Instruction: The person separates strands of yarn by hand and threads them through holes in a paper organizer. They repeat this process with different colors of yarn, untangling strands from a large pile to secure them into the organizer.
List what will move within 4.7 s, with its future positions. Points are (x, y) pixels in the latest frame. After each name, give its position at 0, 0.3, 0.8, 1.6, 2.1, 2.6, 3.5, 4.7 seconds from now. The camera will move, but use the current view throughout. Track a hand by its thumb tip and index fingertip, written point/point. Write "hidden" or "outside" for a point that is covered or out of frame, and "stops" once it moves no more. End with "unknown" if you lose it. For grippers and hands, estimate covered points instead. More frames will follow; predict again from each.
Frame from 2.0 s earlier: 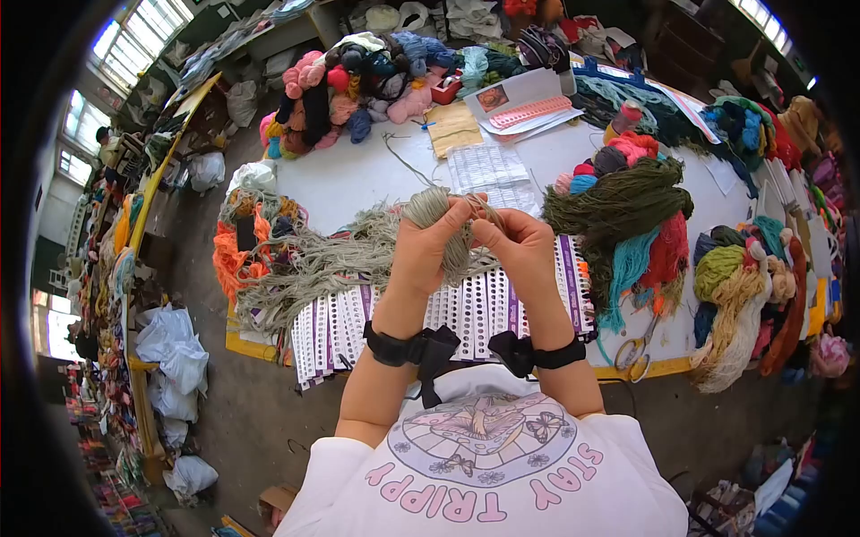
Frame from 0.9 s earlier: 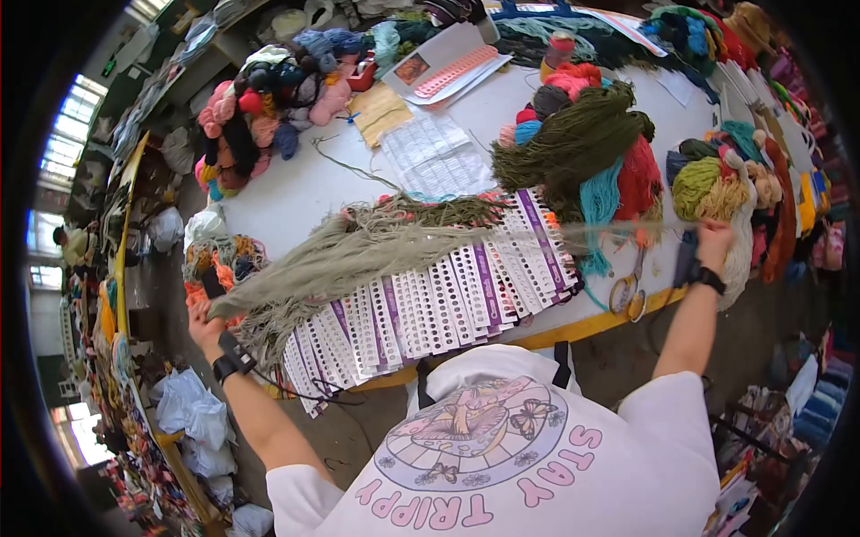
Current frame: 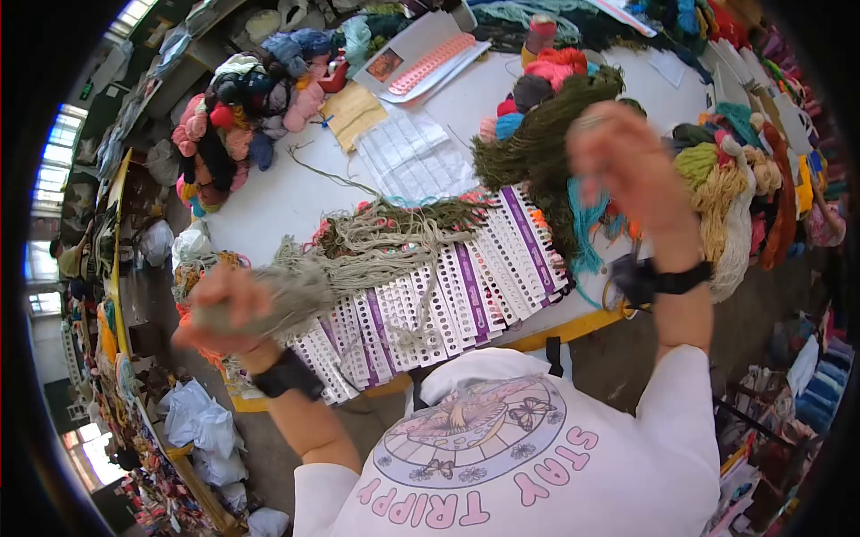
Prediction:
gray-green yarn bundle: (282, 295) (332, 274) (323, 310) (308, 334) (334, 304) (275, 277) (403, 246) (404, 248)
gray-green yarn strands: (484, 254) (353, 286) (396, 381) (572, 169) hidden hidden (568, 224) (561, 228)
left hand: (185, 350)/(197, 288) (377, 265)/(405, 233) (395, 291)/(407, 279) (255, 336)/(262, 339) (410, 293)/(408, 294) (285, 234)/(298, 233) (485, 228)/(485, 231) (478, 229)/(477, 233)
right hand: (604, 132)/(591, 147) (381, 200)/(372, 219) (406, 288)/(420, 288) (786, 140)/(777, 122) (699, 194)/(697, 185) (586, 217)/(582, 215) (495, 228)/(492, 225) (497, 224)/(495, 226)

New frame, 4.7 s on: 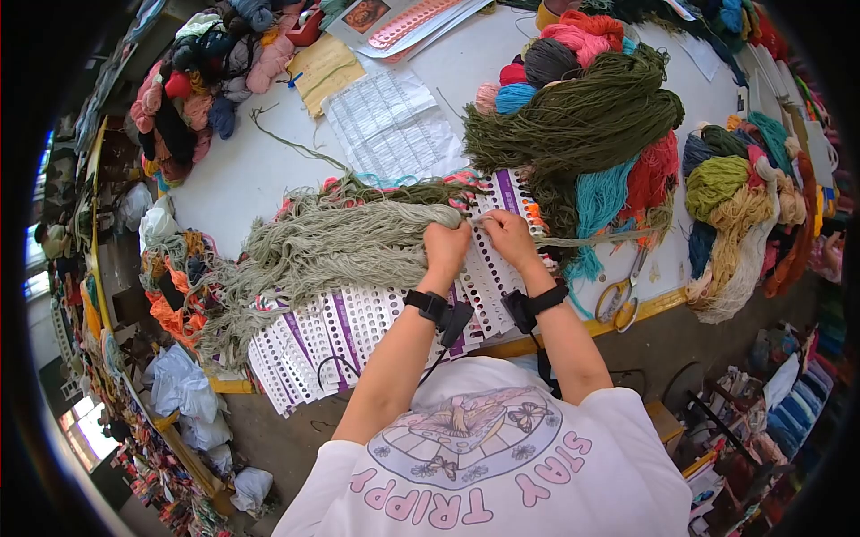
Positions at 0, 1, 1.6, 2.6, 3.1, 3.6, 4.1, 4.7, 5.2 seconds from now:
gray-green yarn bundle: (374, 242) (331, 284) (274, 345) (150, 480) (292, 472) (313, 460) (317, 452) (318, 449) (324, 459)
gray-green yarn strands: (564, 242) (386, 255) (357, 310) hidden hidden hidden hidden hidden hidden
left hand: (463, 222)/(461, 227) (302, 240)/(304, 246) (205, 334)/(209, 326) unknown
right hand: (486, 222)/(484, 221) (456, 256)/(479, 216) (456, 259)/(488, 227) (382, 303)/(379, 288) (300, 447)/(294, 429) (329, 436)/(324, 418) (334, 433)/(328, 416) (368, 416)/(353, 407) (338, 439)/(334, 427)

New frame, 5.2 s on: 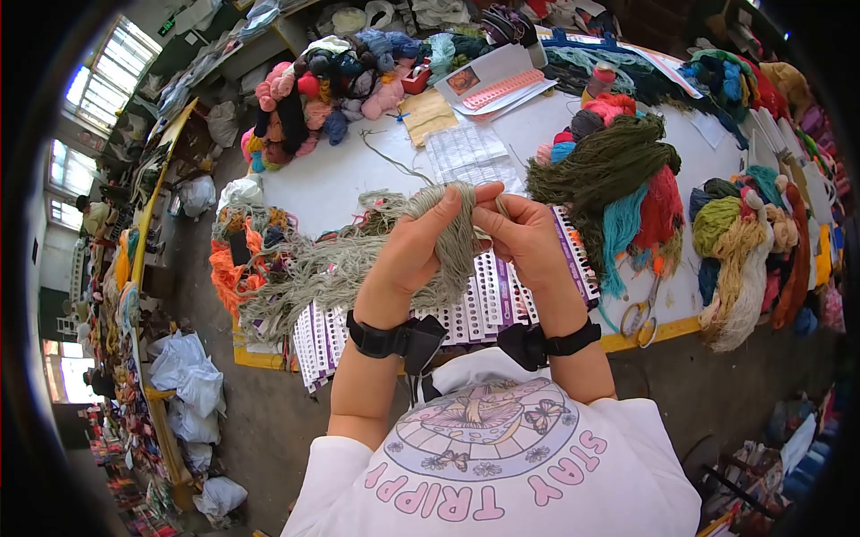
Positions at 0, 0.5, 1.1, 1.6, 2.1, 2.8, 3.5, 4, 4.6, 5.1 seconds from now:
gray-green yarn bundle: (453, 242) (446, 248) (437, 237) (343, 249) (458, 219) (454, 227) (451, 222) (459, 220) (375, 217) (403, 213)
gray-green yarn strands: hidden hidden (486, 198) (563, 229) (596, 245) (594, 253) (592, 252) (594, 249) (451, 214) hidden
left hand: (453, 186)/(494, 192) (459, 193)/(476, 192) (429, 188)/(443, 185) (241, 222)/(250, 231) (546, 228)/(545, 232) (528, 231)/(524, 238) (522, 227)/(520, 228) (538, 235)/(535, 231) (353, 188)/(376, 191) (391, 173)/(435, 168)
right hand: (480, 209)/(473, 213) (496, 206)/(484, 202) (510, 192)/(508, 188) (723, 267)/(722, 269) (562, 217)/(546, 226) (543, 227)/(543, 230) (538, 232)/(539, 231) (543, 221)/(539, 230) (507, 216)/(516, 206) (446, 185)/(440, 188)

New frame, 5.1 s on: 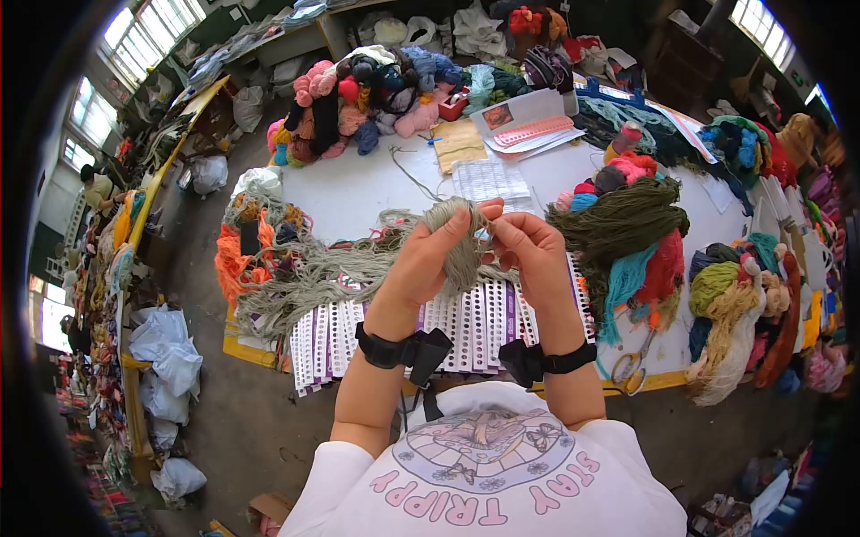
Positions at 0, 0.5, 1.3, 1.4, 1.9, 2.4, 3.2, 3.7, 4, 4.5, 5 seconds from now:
gray-green yarn bundle: (457, 244) (456, 257) (476, 263) (473, 263) (468, 262) (470, 264) (348, 289) (421, 221) (479, 254) stops
gray-green yarn strands: hidden hidden hidden hidden hidden hidden (571, 334) (592, 306) (605, 287) stops
left hand: (458, 206)/(494, 209) (456, 217)/(483, 225) (471, 219)/(504, 221) (467, 218)/(501, 220) (460, 215)/(493, 219) (481, 221)/(493, 220) (247, 226)/(252, 221) (440, 221)/(451, 236) (558, 266)/(557, 269) (548, 264)/(542, 268) (546, 262)/(547, 264)
right hand: (501, 226)/(493, 227) (508, 233)/(495, 234) (502, 235)/(493, 233) (514, 233)/(501, 230) (514, 239)/(505, 235) (511, 239)/(501, 234) (739, 331)/(737, 333) (649, 272)/(643, 270) (575, 256)/(558, 261) (557, 261)/(554, 263) (557, 261)/(559, 261)

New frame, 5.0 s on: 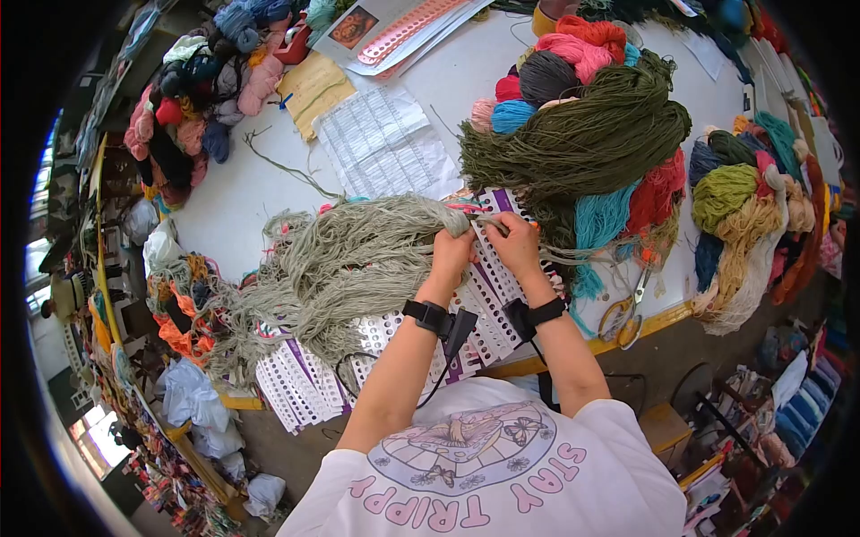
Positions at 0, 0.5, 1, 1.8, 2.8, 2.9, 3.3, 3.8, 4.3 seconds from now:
gray-green yarn bundle: (374, 252) (374, 250) (369, 252) (346, 270) (304, 455) (308, 460) (307, 470) (313, 471) (284, 462)
gray-green yarn strands: (562, 255) (563, 255) (561, 251) (404, 237) hidden hidden hidden hidden hidden
left hand: (474, 229)/(476, 231) (478, 231)/(478, 234) (459, 227)/(460, 230) (317, 236)/(313, 243) (255, 455)/(305, 433) (261, 460)/(313, 437) (263, 469)/(310, 449) (262, 460)/(315, 440) (301, 485)/(330, 448)
right hand: (488, 225)/(492, 222) (488, 231)/(492, 225) (489, 231)/(489, 226) (473, 250)/(491, 214) (331, 437)/(327, 419) (325, 450)/(320, 428) (345, 463)/(333, 444) (364, 475)/(340, 449) (345, 462)/(340, 450)

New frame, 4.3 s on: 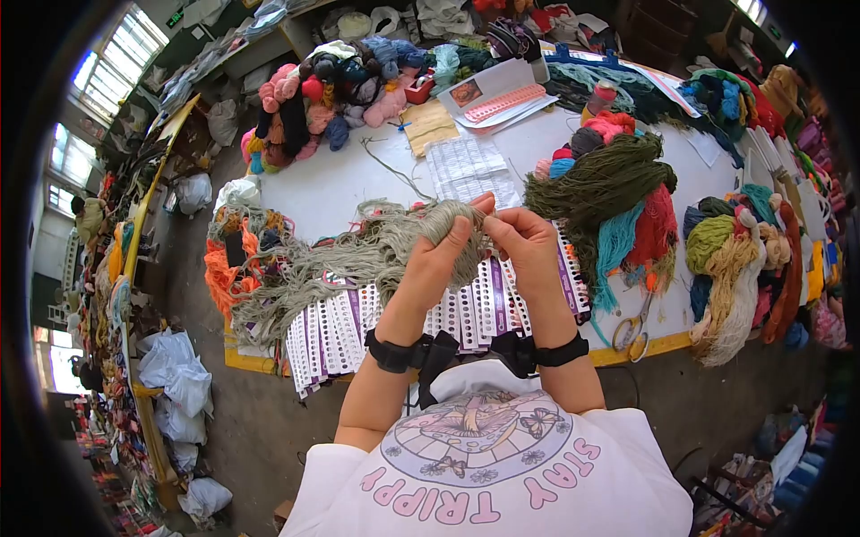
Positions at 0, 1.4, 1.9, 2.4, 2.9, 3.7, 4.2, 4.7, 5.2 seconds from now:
gray-green yarn bundle: (433, 226) (427, 224) (429, 223) (435, 242) (359, 259) (466, 233) (470, 232) stops
gray-green yarn strands: hidden hidden hidden (510, 211) (562, 241) (599, 265) stops
left hand: (463, 214)/(487, 205) (452, 205)/(478, 211) (454, 209)/(485, 208) (402, 204)/(418, 200) (255, 219)/(263, 237) (540, 238)/(538, 239) (541, 236)/(542, 237) (543, 234)/(544, 237) (531, 223)/(533, 227)
right hand: (491, 221)/(485, 220) (488, 217)/(485, 224) (489, 220)/(486, 223) (552, 205)/(545, 203) (731, 270)/(725, 269) (547, 238)/(546, 236) stops

